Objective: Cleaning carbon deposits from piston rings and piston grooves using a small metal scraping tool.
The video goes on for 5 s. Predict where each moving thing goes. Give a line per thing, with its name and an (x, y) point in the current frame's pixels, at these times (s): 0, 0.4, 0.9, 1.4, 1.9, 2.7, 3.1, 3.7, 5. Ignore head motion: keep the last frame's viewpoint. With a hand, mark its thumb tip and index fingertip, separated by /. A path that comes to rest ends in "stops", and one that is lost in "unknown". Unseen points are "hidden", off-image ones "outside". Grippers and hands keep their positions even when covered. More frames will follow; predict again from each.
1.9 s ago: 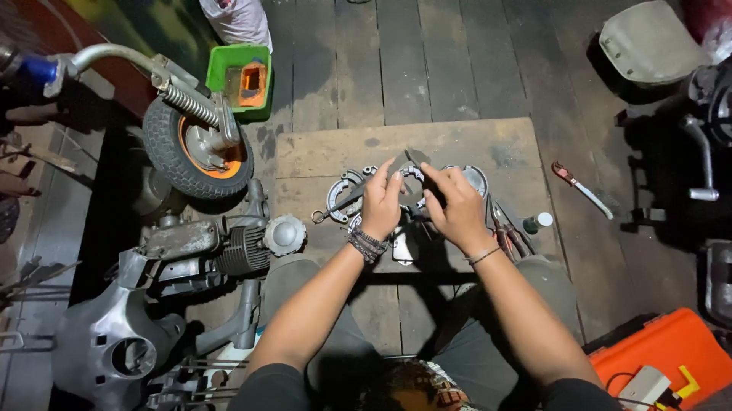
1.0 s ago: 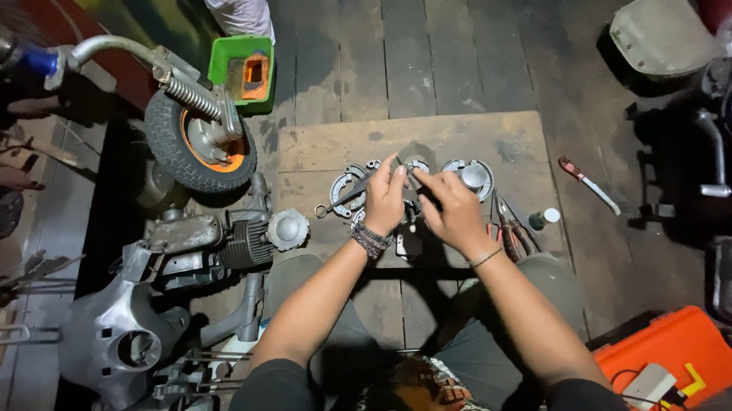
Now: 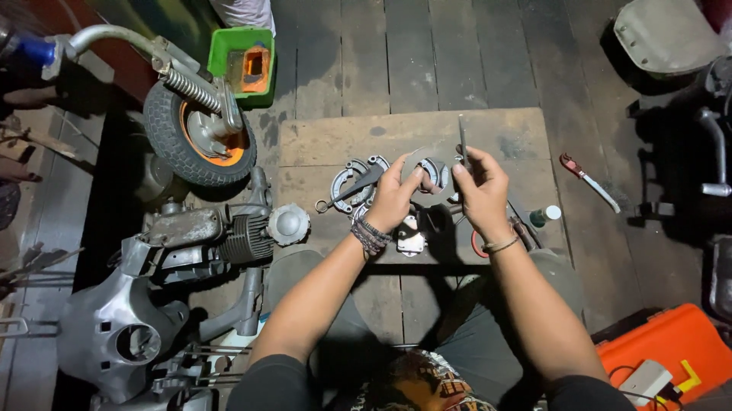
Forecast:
flat gray metal ring: (429, 176) (417, 169) (417, 170) (418, 170) (416, 168) stops
thin metal scraping tool: (463, 144) (436, 161) (428, 163) (425, 167) (418, 175) (420, 172) (418, 170) (427, 165) (420, 170)
left hand: (422, 169)/(427, 152) (403, 159)/(409, 145) (405, 162)/(410, 149) (406, 161)/(413, 149) (400, 161)/(405, 147) (400, 162)/(408, 146) (406, 158)/(413, 141) (402, 159)/(410, 143) (401, 160)/(406, 143)
right hand: (456, 166)/(463, 148) (441, 180)/(440, 153) (433, 185)/(429, 160) (431, 186)/(426, 162) (424, 193)/(418, 170) (426, 189)/(420, 166) (429, 188)/(421, 166) (435, 183)/(429, 160) (431, 188)/(424, 167)

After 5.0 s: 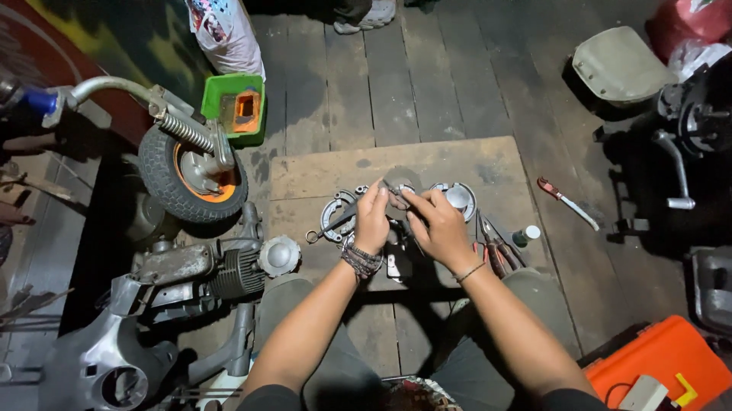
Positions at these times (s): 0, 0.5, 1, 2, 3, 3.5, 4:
flat gray metal ring: (400, 193) (399, 195) (400, 194) (404, 189) (399, 189) (402, 189) (417, 196)
thin metal scraping tool: (401, 198) (408, 192) (400, 200) (406, 205) (404, 205) (406, 206) (417, 199)
left hand: (383, 189)/(388, 174) (384, 188)/(392, 177) (384, 189)/(391, 176) (390, 183)/(396, 192) (381, 185)/(390, 189) (387, 183)/(391, 196) (404, 190)/(411, 187)
right hand: (413, 214)/(404, 194) (416, 210)/(408, 189) (412, 214)/(404, 194) (702, 356)/(695, 363) (646, 366)/(654, 375) (464, 233)/(469, 213) (412, 202)/(412, 194)

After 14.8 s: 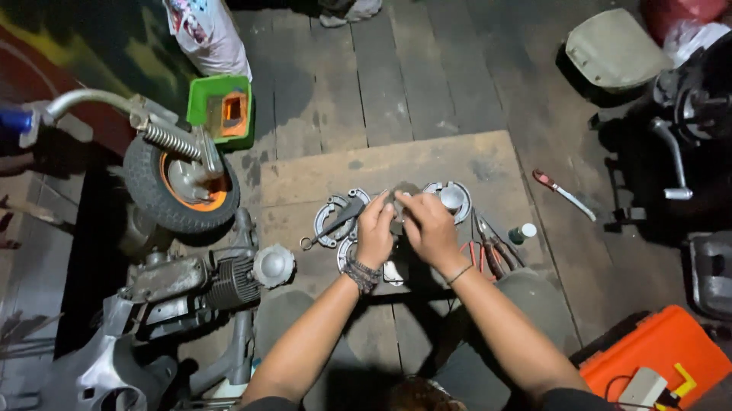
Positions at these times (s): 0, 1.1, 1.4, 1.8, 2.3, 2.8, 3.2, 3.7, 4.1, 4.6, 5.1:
flat gray metal ring: (404, 208) (407, 206) (405, 207) (407, 205) (407, 205) (407, 193) (412, 202) stops
thin metal scraping tool: (406, 208) (404, 209) (408, 205) (404, 211) (413, 201) (438, 183) (439, 183) (410, 204) stops
left hand: (390, 200)/(394, 186) (392, 202)/(400, 187) (390, 201)/(398, 187) (390, 201)/(397, 188) (394, 202)/(398, 185) (385, 199)/(383, 179) (395, 201)/(401, 195) (400, 204)/(404, 200) (401, 204)/(405, 195) (399, 203)/(399, 188) (400, 205)/(402, 187)
right hand: (408, 209)/(398, 192) (411, 213)/(400, 197) (414, 208)/(402, 191) (408, 211)/(397, 196) (416, 206)/(404, 190) (439, 189)/(436, 168) (440, 188)/(441, 167) (415, 208)/(404, 192) (413, 210)/(405, 190) (414, 208)/(404, 190) (418, 207)/(409, 189)

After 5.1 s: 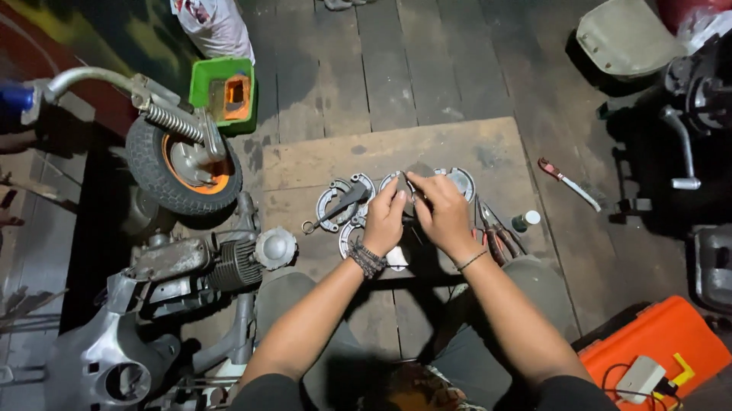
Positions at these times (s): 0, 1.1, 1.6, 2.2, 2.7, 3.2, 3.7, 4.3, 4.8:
thin metal scraping tool: (416, 192) (421, 186) (425, 180) (421, 185) (425, 179) (417, 186) (427, 178) (444, 165) (430, 178)
right hand: (420, 194)/(411, 175) (419, 191)/(411, 171) (424, 187)/(416, 167) (422, 191)/(414, 171) (424, 188)/(415, 168) (420, 191)/(410, 174) (429, 183)/(421, 164) (445, 171)/(445, 152) (439, 183)/(428, 167)

